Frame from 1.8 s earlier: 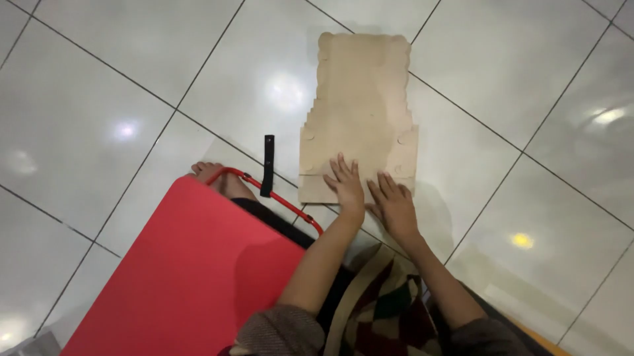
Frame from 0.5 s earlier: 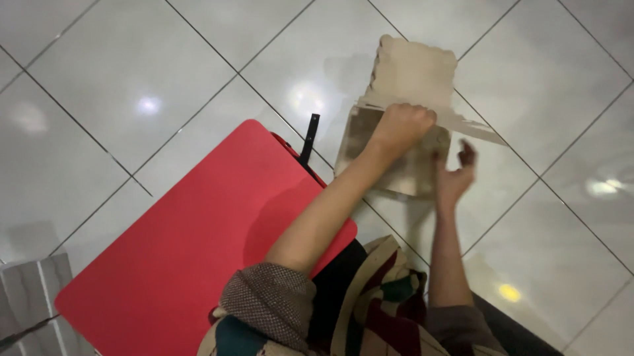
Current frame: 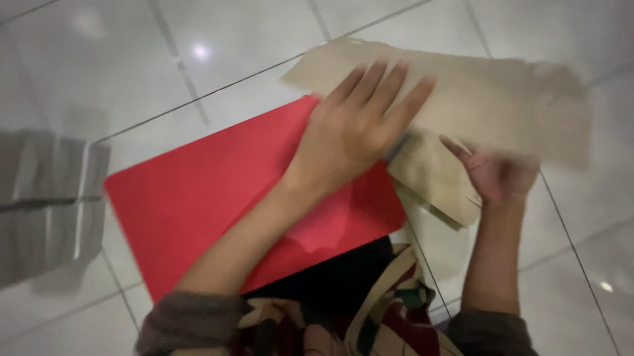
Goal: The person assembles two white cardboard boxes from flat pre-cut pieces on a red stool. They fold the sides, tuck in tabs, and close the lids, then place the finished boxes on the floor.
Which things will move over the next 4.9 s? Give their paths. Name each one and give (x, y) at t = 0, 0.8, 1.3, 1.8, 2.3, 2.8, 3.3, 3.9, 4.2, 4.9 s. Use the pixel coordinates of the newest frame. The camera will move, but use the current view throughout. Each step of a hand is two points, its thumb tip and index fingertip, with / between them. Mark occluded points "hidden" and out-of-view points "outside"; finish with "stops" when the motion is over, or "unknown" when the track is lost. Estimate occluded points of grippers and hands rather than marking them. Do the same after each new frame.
white and brown cardboard box blank: (446, 99) (349, 156) (344, 146) (344, 143) (346, 142) (346, 141) (341, 142) (344, 163) (346, 163) (347, 154)
left hand: (395, 97)/(427, 81) (339, 240)/(341, 233) (345, 210)/(345, 175) (319, 194)/(308, 162) (318, 195)/(279, 162) (319, 190)/(281, 148) (269, 174)/(251, 148) (301, 255)/(274, 187) (299, 256)/(304, 206) (301, 176)/(286, 191)
right hand: (529, 131)/(503, 100) (378, 254)/(370, 234) (358, 201)/(354, 173) (378, 193)/(381, 165) (382, 192)/(401, 163) (400, 180)/(418, 156) (416, 178)/(435, 156) (385, 244)/(392, 223) (400, 242)/(401, 241) (418, 140)/(430, 111)

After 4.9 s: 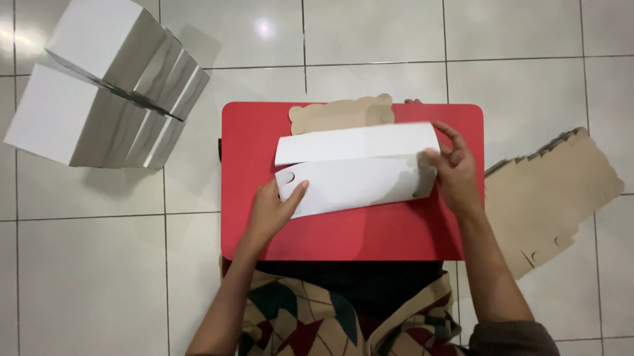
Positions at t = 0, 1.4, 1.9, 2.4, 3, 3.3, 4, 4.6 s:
white and brown cardboard box blank: (355, 163) (353, 159) (352, 166) (353, 168) (357, 143) (354, 152) (353, 155) (348, 151)
left hand: (309, 184)/(294, 199) (329, 139)/(328, 91) (361, 152)/(358, 121) (320, 145)/(279, 120) (291, 153)/(266, 120) (303, 208)/(295, 209) (283, 206)/(277, 178) (347, 231)/(341, 219)
right hand: (426, 150)/(437, 121) (375, 147)/(380, 93) (362, 153)/(358, 124) (398, 143)/(423, 121) (444, 145)/(472, 122) (442, 203)/(433, 209) (460, 202)/(425, 174) (416, 202)/(419, 181)

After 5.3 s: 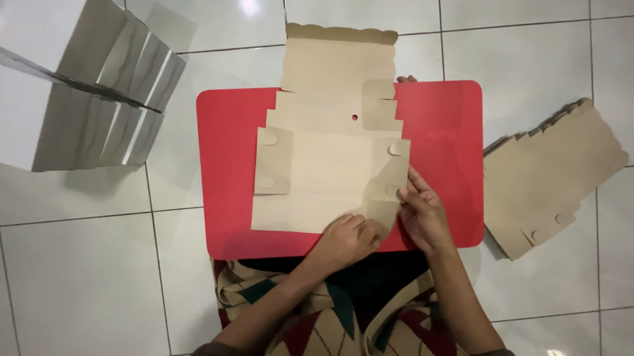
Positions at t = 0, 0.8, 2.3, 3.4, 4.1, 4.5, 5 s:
white and brown cardboard box blank: (335, 135) (340, 119) (341, 117) (339, 112) (339, 114) (343, 108) (338, 106)
left hand: (381, 238)/(370, 233) (377, 186)/(373, 170) (373, 220)/(377, 181) (350, 202)/(355, 199) (353, 196)/(356, 186) (355, 185)/(356, 175) (350, 170)/(365, 137)
right hand: (401, 190)/(403, 164) (384, 194)/(402, 171) (379, 190)/(402, 158) (399, 137)/(407, 118) (395, 131)/(396, 110) (376, 159)/(377, 144) (368, 167)/(378, 166)

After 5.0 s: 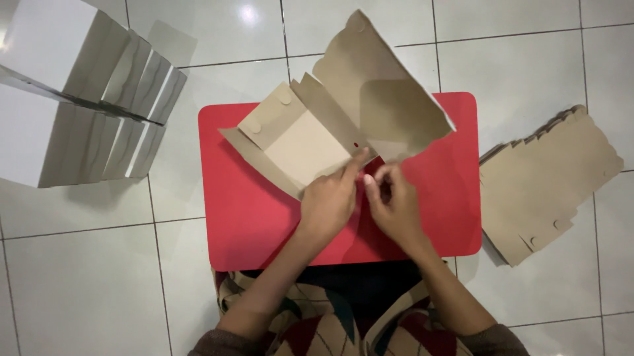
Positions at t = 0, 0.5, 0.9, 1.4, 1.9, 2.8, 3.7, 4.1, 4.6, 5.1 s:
white and brown cardboard box blank: (337, 121) (340, 120) (330, 115) (294, 136) (298, 128) (298, 135) (302, 142) (305, 143) (382, 128) (363, 141)
left hand: (350, 183)/(364, 151) (366, 182)/(375, 166) (357, 159)/(371, 147) (341, 180)/(338, 180) (350, 178)/(354, 167) (348, 188)/(342, 176) (360, 200)/(347, 178) (340, 164)/(351, 160) (371, 148)/(386, 99) (379, 223)/(387, 204)
right hand: (367, 180)/(377, 179) (358, 170)/(355, 179) (362, 184)/(363, 183) (362, 184)/(359, 183) (361, 184)/(358, 183) (358, 176)/(358, 185) (365, 179)/(362, 181) (349, 225)/(400, 156) (402, 186)/(413, 153) (434, 128)/(400, 132)

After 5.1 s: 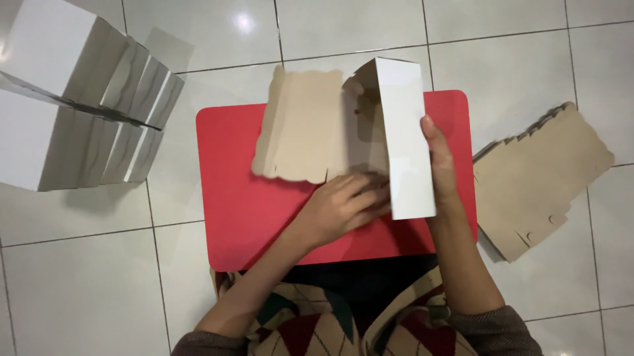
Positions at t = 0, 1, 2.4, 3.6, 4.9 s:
white and brown cardboard box blank: (357, 133) (353, 137) (344, 146) (338, 142) (337, 138)
left hand: (374, 214)/(381, 194) (389, 220)/(398, 207) (364, 173)/(355, 173) (379, 204)/(363, 168) (370, 177)/(374, 168)
right hand: (424, 119)/(392, 124) (418, 119)/(385, 121) (416, 179)/(417, 151) (414, 185)/(409, 159) (378, 177)/(387, 178)

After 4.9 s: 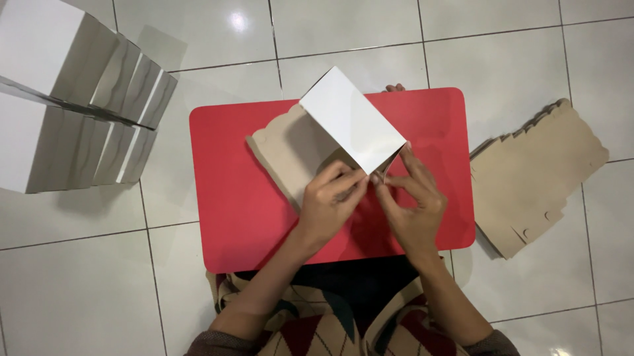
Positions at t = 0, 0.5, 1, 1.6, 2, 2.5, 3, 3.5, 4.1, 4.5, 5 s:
white and brown cardboard box blank: (332, 140) (328, 141) (327, 146) (319, 148) (316, 151) (317, 153) (317, 153) (312, 142) (319, 153) (348, 174) (331, 150)
left hand: (366, 180)/(370, 170) (367, 179)/(367, 164) (361, 208)/(368, 159) (356, 187)/(360, 171) (357, 178)/(353, 167) (360, 169)/(355, 162) (362, 168)/(357, 155) (366, 175)/(361, 165) (322, 209)/(327, 206) (294, 202)/(301, 199) (402, 187)/(389, 164)
right hand: (373, 179)/(383, 181) (372, 178)/(378, 175) (363, 183)/(387, 166) (355, 189)/(380, 166) (368, 181)/(376, 172) (374, 165)/(377, 161) (369, 166)/(372, 164) (359, 194)/(357, 168) (444, 145)/(433, 130) (396, 129)/(401, 115) (374, 155)/(386, 148)

